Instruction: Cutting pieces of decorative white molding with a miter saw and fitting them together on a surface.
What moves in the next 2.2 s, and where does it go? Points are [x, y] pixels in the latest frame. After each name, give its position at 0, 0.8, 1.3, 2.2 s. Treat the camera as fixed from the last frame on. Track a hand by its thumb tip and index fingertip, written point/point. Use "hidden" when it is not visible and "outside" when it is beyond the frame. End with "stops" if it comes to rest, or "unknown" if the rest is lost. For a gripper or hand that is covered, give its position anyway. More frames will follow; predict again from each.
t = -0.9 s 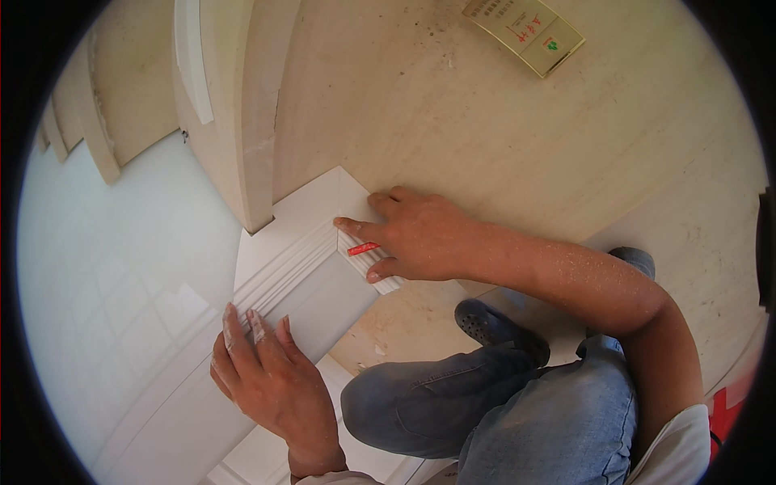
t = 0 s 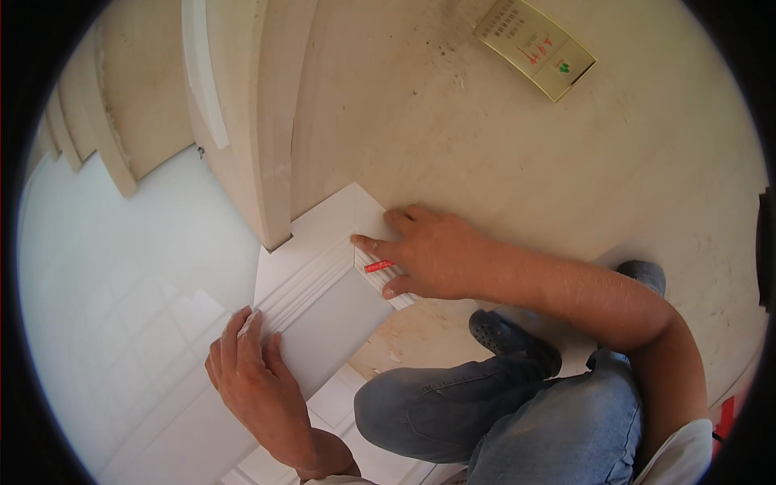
red pencil: [378, 266] [392, 251] [400, 229] [409, 219]
small triangular white molding piece: hidden hidden [488, 265] [486, 290]
left hand: [265, 341]/[253, 320] [306, 351]/[285, 334] [481, 324]/[475, 315] [486, 291]/[475, 286]
right hand: [389, 292]/[363, 237] [397, 279]/[369, 230] [395, 268]/[373, 220] [401, 256]/[378, 208]

